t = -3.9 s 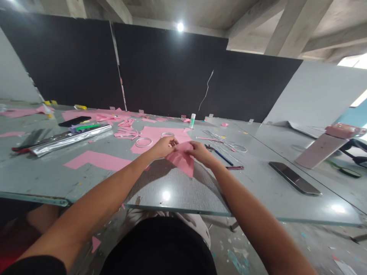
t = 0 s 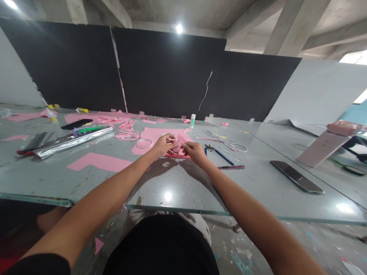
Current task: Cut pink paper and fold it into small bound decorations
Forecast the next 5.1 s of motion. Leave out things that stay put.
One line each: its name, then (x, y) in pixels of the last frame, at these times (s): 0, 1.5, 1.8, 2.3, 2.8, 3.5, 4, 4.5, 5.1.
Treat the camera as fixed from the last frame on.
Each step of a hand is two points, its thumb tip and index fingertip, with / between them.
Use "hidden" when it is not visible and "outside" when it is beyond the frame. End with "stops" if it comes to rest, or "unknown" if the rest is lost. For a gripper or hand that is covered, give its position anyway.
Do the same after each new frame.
pleated pink paper sheet: (177, 144) (156, 130) (143, 128) (143, 126) (141, 121) (168, 148) (167, 145) (162, 147) (157, 137)
left hand: (180, 144)/(176, 140) (182, 145)/(178, 146) (174, 138)/(172, 143) (145, 135)/(146, 134) (151, 127)/(150, 128) (157, 160)/(162, 161) (156, 147)/(159, 146) (157, 147)/(157, 144) (151, 133)/(152, 128)
right hand: (182, 145)/(181, 149) (181, 145)/(182, 151) (179, 151)/(179, 156) (179, 152)/(178, 152) (177, 152)/(174, 152) (175, 152)/(180, 148) (177, 153)/(179, 161) (176, 158)/(178, 166) (205, 151)/(208, 148)

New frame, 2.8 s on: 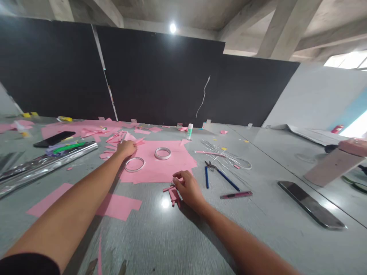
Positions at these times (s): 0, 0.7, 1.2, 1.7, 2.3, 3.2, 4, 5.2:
pleated pink paper sheet: (132, 140) (164, 179) (163, 174) (157, 178) (151, 167) (128, 224) (156, 247) (159, 244)
pink utility knife: (236, 196) (236, 196) (236, 196) (236, 196) (236, 196) (160, 235) (157, 219) (183, 240)
left hand: (144, 144)/(143, 144) (151, 192)/(157, 196) (149, 175)/(154, 173) (151, 174)/(150, 169) (143, 159)/(145, 150) (119, 212)/(127, 205) (160, 255)/(160, 227) (156, 252)/(163, 228)
right hand: (175, 179)/(172, 177) (174, 180)/(178, 171) (176, 183)/(178, 194) (174, 189)/(177, 200) (208, 175)/(210, 169) (172, 225)/(164, 223) (171, 224)/(161, 211) (216, 249)/(188, 228)

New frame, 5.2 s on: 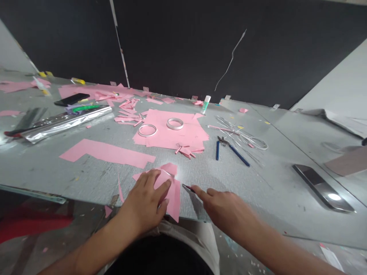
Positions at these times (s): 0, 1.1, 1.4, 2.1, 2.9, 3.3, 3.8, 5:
pleated pink paper sheet: (167, 191) (181, 145) (187, 131) (183, 141) (182, 145) (181, 142) (181, 143) (199, 134)
pink utility knife: (190, 189) (236, 179) (250, 176) stops
left hand: (164, 198)/(170, 183) (179, 136)/(166, 138) (180, 123)/(170, 128) (188, 131)/(180, 137) (188, 136)/(186, 134) (186, 125)/(181, 132) (187, 136)/(179, 137) (183, 147)/(182, 144)
right hand: (216, 203)/(192, 186) (195, 126)/(190, 127) (203, 124)/(201, 120) (197, 134)/(190, 127) (192, 133)/(189, 132) (195, 129)/(194, 134) (191, 136)/(191, 130) (214, 126)/(209, 127)

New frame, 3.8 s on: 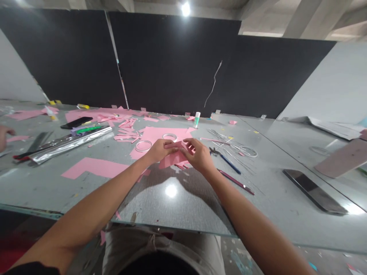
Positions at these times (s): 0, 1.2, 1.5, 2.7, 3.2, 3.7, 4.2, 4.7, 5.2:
pleated pink paper sheet: (174, 156) (190, 147) (188, 149) (173, 158) (172, 158) (172, 162) (180, 155) (179, 157) (174, 159)
small pink paper-and-wire figure: (182, 165) (177, 161) (170, 146) (175, 145) (176, 145) hidden hidden hidden hidden
left hand: (179, 149)/(173, 151) (177, 160)/(177, 157) (172, 140)/(171, 142) (177, 144)/(174, 145) (178, 145)/(176, 144) (180, 148)/(178, 147) stops
right hand: (183, 149)/(183, 143) (202, 139)/(199, 141) (200, 142)/(197, 144) (180, 148)/(176, 152) (182, 147)/(179, 154) (176, 154)/(178, 156) (182, 147)/(181, 149) (180, 149)/(179, 151) (179, 148)/(178, 153)

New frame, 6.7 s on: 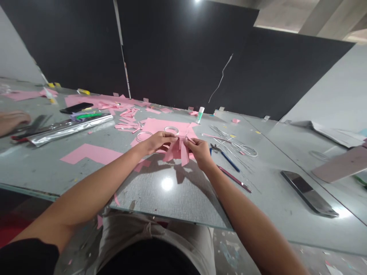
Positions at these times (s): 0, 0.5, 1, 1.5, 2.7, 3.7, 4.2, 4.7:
left hand: (179, 139)/(179, 140) (181, 143)/(183, 141) (182, 145)/(181, 144) (180, 145)/(181, 142) (182, 142)/(181, 139) (183, 141)/(181, 141) (184, 145)/(183, 143) (182, 150)/(184, 146)

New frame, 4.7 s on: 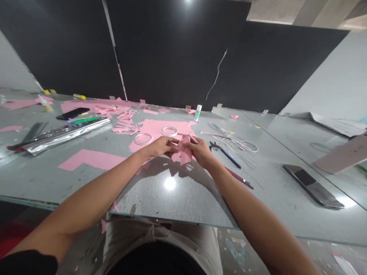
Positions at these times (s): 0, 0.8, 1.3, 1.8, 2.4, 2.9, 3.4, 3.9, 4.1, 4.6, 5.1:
pleated pink paper sheet: (183, 152) (181, 152) (179, 157) (179, 156) (181, 154) (177, 156) (177, 156) (181, 156) (180, 157) (180, 160) (181, 151)
left hand: (181, 150)/(183, 146) (182, 142)/(178, 142) (181, 148)/(182, 143) (182, 147)/(178, 142) (181, 142)/(180, 142) (180, 146)/(176, 142) (180, 144)/(174, 140) (181, 142)/(179, 143) (183, 148)/(180, 149) (151, 143)/(149, 141) (176, 140)/(179, 142)
right hand: (182, 143)/(184, 142) (181, 143)/(185, 146) (179, 149)/(180, 146) (179, 144)/(183, 146) (181, 143)/(187, 146) (178, 146)/(184, 148) (179, 144)/(182, 147) (181, 144)/(184, 147) (181, 143)/(183, 147) (179, 148)/(183, 152) (184, 139)/(185, 144)

